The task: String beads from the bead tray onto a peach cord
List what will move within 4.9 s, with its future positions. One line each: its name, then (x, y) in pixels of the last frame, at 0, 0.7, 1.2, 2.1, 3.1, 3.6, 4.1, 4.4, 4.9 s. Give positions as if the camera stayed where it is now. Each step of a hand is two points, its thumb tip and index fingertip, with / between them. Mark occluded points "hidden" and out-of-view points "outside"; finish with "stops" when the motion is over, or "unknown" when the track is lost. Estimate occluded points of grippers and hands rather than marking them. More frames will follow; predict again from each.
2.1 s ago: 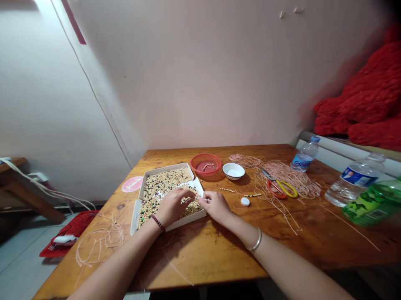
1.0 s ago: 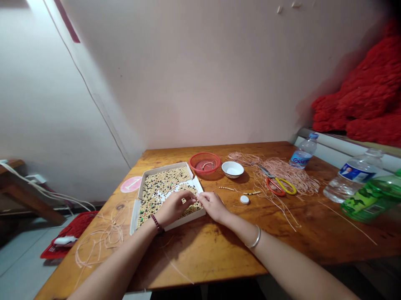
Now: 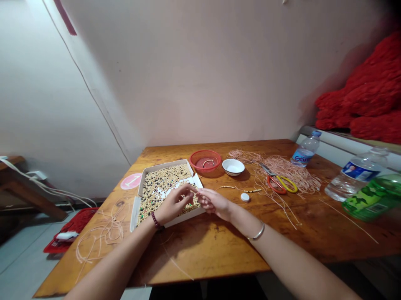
left hand: (194, 194)/(197, 193) (193, 199)/(188, 197) (190, 202)/(191, 204) (193, 195)/(194, 195) stops
right hand: (197, 189)/(199, 195) (200, 187)/(199, 193) (198, 188)/(201, 196) (199, 191)/(210, 199) stops

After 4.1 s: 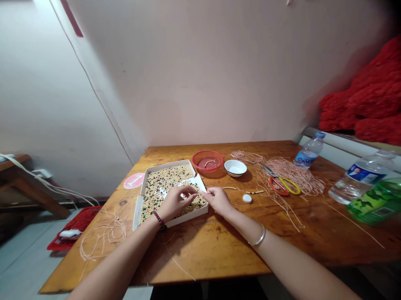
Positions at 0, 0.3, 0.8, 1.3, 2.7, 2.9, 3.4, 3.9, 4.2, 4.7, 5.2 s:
left hand: (197, 195)/(198, 196) (197, 194)/(198, 196) (197, 195)/(198, 196) (197, 195)/(197, 193) (191, 199)/(188, 201) (191, 200)/(189, 202) (187, 200)/(191, 192) (187, 199)/(191, 192) (187, 200)/(191, 192) (187, 200)/(192, 192) (191, 195)/(191, 192)

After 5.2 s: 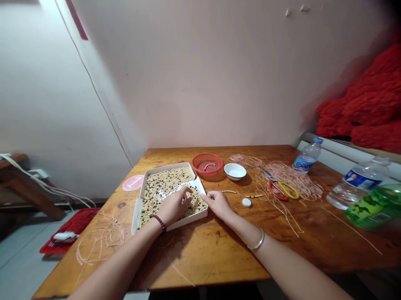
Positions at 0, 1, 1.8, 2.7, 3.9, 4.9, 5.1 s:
left hand: (191, 198)/(191, 195) (188, 202)/(188, 204) (192, 205)/(190, 207) (194, 202)/(196, 203) (197, 199)/(196, 201) (199, 198)/(198, 198) (200, 198)/(199, 197)

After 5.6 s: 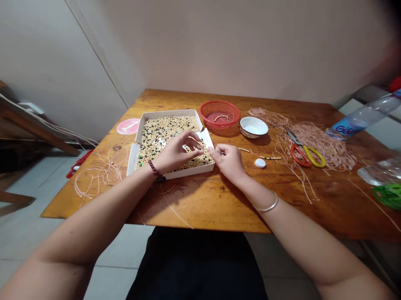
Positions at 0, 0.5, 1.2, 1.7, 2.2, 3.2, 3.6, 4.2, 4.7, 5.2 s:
left hand: (204, 154)/(200, 144) (204, 153)/(201, 142) (205, 154)/(201, 150) (204, 154)/(194, 143) (204, 153)/(194, 142) (203, 154)/(196, 145) (203, 155)/(197, 146) (204, 154)/(197, 147) (205, 158)/(199, 154) (198, 159)/(197, 150)
right hand: (209, 148)/(221, 160) (211, 149)/(222, 160) (207, 151)/(218, 161) (207, 148)/(217, 159) (206, 150)/(217, 161) (208, 150)/(218, 161) (207, 150)/(217, 162) (207, 150)/(218, 162) (204, 152)/(213, 164) (218, 135)/(205, 154)

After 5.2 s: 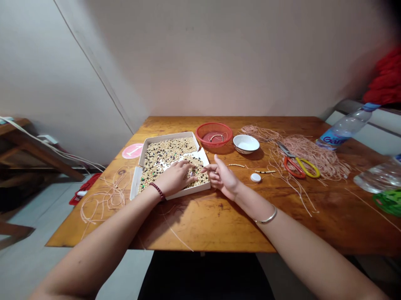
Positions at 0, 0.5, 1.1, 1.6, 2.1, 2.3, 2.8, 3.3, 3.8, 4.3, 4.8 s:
left hand: (197, 178)/(196, 168) (196, 174)/(195, 175) (200, 172)/(196, 171) (201, 174)/(196, 173) (201, 176)/(196, 175) (201, 176)/(196, 176) (200, 177)/(195, 177) (200, 177)/(196, 176) (199, 177)/(197, 175) (197, 172)/(201, 171) (197, 173)/(199, 172)
right hand: (213, 155)/(203, 173) (204, 164)/(199, 169) (204, 169)/(203, 175) (201, 170)/(206, 177) (201, 173)/(205, 179) (201, 173)/(203, 178) (199, 174)/(199, 179) (199, 174)/(199, 178) (202, 173)/(206, 177) (202, 169)/(203, 175) (198, 169)/(198, 174)

